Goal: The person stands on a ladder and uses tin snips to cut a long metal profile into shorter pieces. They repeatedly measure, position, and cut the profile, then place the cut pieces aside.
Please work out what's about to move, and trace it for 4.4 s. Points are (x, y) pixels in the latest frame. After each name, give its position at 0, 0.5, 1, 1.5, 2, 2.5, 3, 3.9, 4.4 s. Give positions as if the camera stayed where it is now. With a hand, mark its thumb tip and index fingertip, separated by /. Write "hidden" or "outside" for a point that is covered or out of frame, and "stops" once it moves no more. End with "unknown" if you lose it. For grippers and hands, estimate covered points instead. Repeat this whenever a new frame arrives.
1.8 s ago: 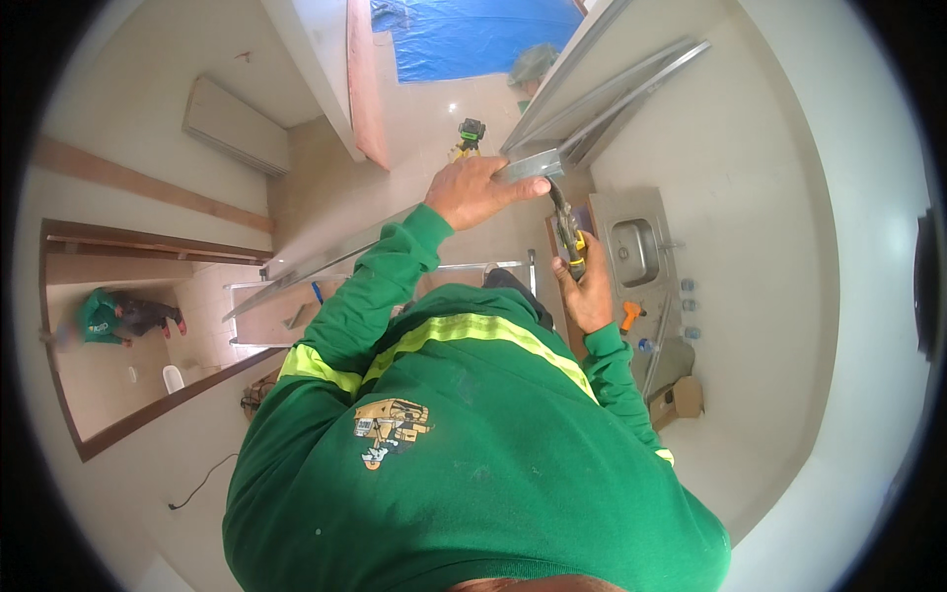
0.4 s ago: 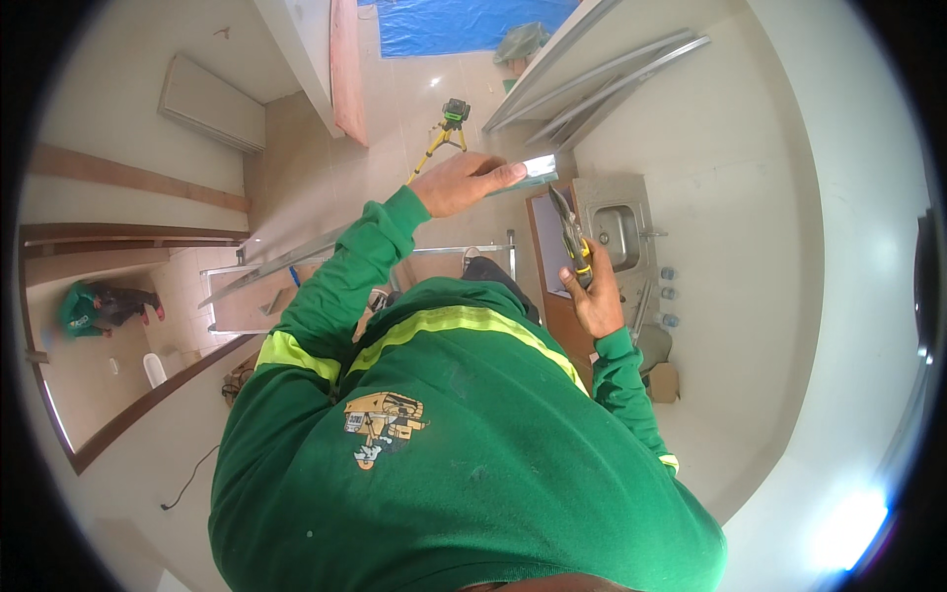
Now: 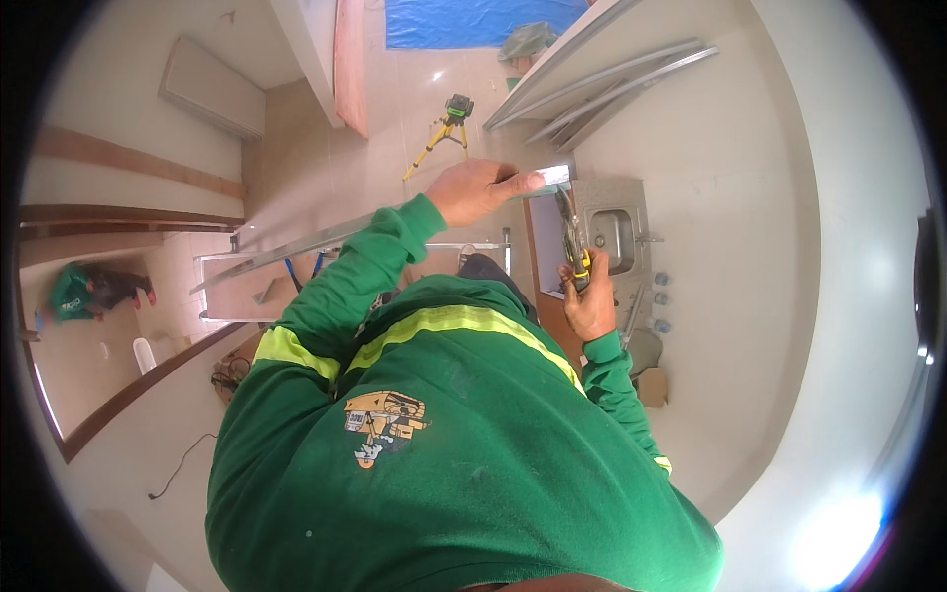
yellow and black tin snips: (574, 243) (586, 259) (577, 255) (577, 259) (552, 245) (552, 230) (571, 238) (618, 231) (617, 220)
long silver metal profile: (355, 228) (394, 222) (383, 224) (387, 223) (422, 227) (420, 212) (366, 210) (381, 222) (373, 232)
left hand: (541, 180)/(508, 195) (560, 190)/(526, 202) (569, 206)/(529, 199) (568, 218)/(529, 206) (514, 245)/(497, 236) (516, 212)/(499, 210) (507, 198)/(502, 187) (520, 213)/(494, 202) (521, 211)/(500, 205)
right hand: (562, 269)/(583, 253) (575, 298)/(597, 290) (561, 287)/(588, 267) (561, 291)/(580, 279) (544, 247)/(554, 223) (546, 247)/(558, 219) (562, 265)/(583, 238) (646, 264)/(656, 219) (666, 239)/(667, 211)

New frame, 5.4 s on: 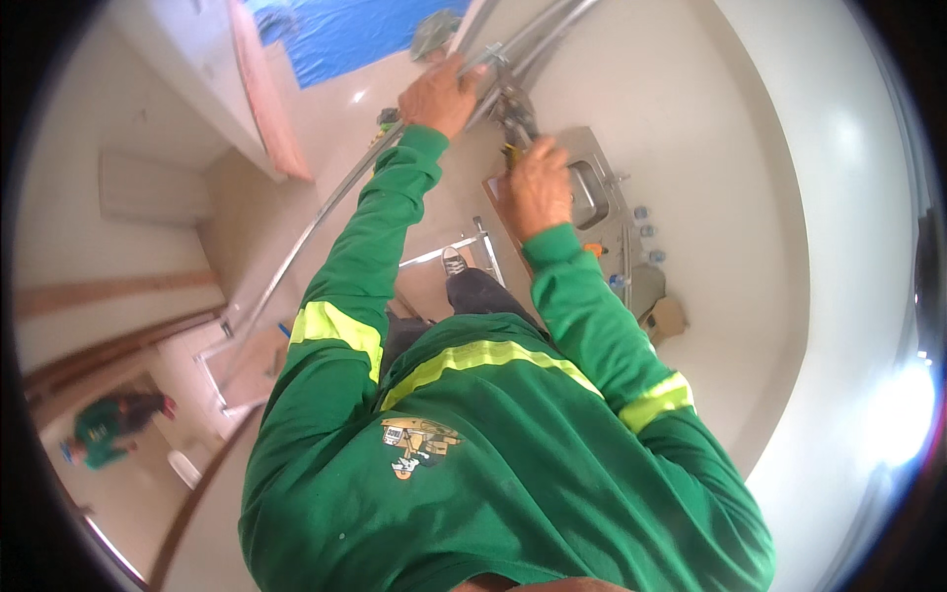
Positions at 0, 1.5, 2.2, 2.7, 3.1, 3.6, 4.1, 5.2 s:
yellow and black tin snips: (515, 115) (470, 169) (417, 178) (379, 212) (360, 172) (426, 221) (412, 238) (370, 238)
long silver metal profile: (348, 185) (278, 292) (235, 338) (213, 345) (207, 329) (236, 339) (224, 367) (210, 365)
left hand: (483, 69)/(456, 71) (357, 175)/(320, 182) (324, 181)/(266, 159) (283, 237)/(255, 236) (269, 199)/(233, 206) (301, 264)/(274, 264) (288, 273)/(259, 266) (264, 253)/(241, 260)
right hand: (508, 174)/(542, 147) (524, 223)/(506, 164) (478, 230)/(457, 175) (435, 274)/(406, 225) (407, 247)/(369, 186) (510, 280)/(464, 246) (499, 289)/(449, 263) (428, 323)/(389, 299)

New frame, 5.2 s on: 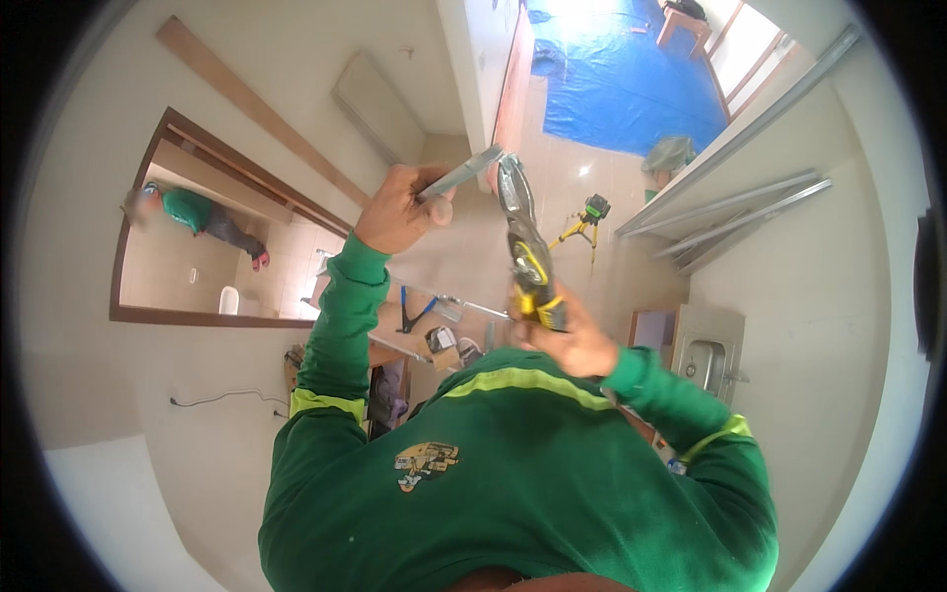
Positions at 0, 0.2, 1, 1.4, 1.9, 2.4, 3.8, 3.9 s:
yellow and black tin snips: (528, 249) (483, 204) (584, 275) (597, 237) (635, 277) (653, 256) (584, 311) (559, 311)
long silver metal profile: (370, 229) (397, 189) (422, 235) (405, 227) (449, 245) (456, 245) (470, 269) (464, 267)
left hand: (463, 201)/(441, 197) (473, 166)/(463, 151) (530, 254)/(507, 214) (520, 224)/(499, 189) (552, 278)/(513, 240) (561, 275)/(530, 241) (568, 301)/(531, 263) (565, 299)/(528, 259)
right hand: (521, 332)/(510, 295) (431, 262)/(434, 226) (563, 329)/(558, 306) (604, 300)/(592, 267) (636, 310)/(630, 276) (681, 285)/(678, 266) (581, 334)/(571, 310) (551, 333)/(541, 311)

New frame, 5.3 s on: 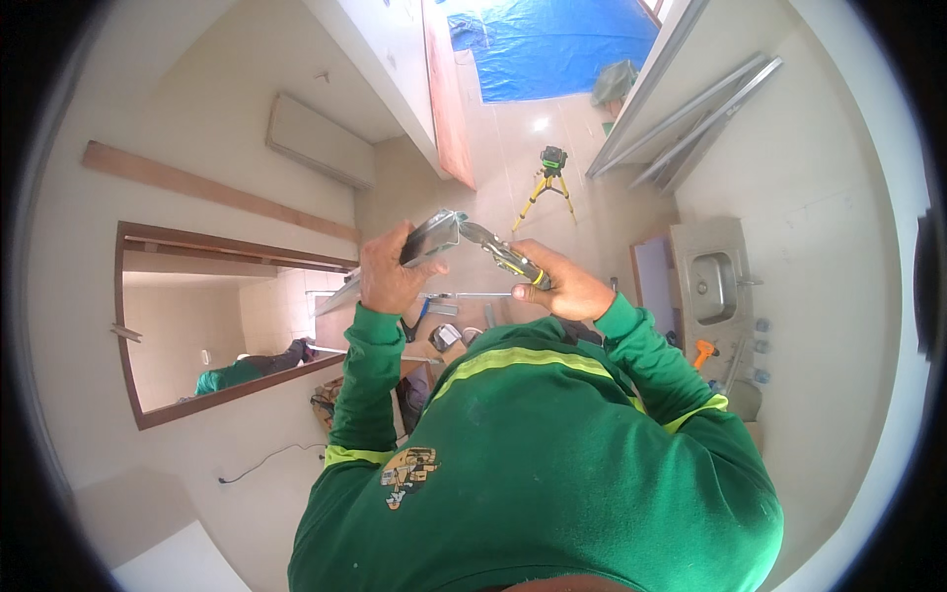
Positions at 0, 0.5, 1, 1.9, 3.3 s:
yellow and black tin snips: (506, 256) (544, 249) (617, 248) (629, 236) (596, 234)
long silver metal profile: (358, 278) (367, 292) (408, 290) (402, 293) (404, 302)
left hand: (456, 265)/(411, 242) (468, 277)/(428, 258) (516, 289)/(473, 265) (508, 287)/(462, 262) (472, 291)/(473, 276)
right hand: (514, 294)/(504, 252) (589, 278)/(580, 250) (639, 285)/(625, 249) (624, 272)/(627, 241) (561, 302)/(560, 270)

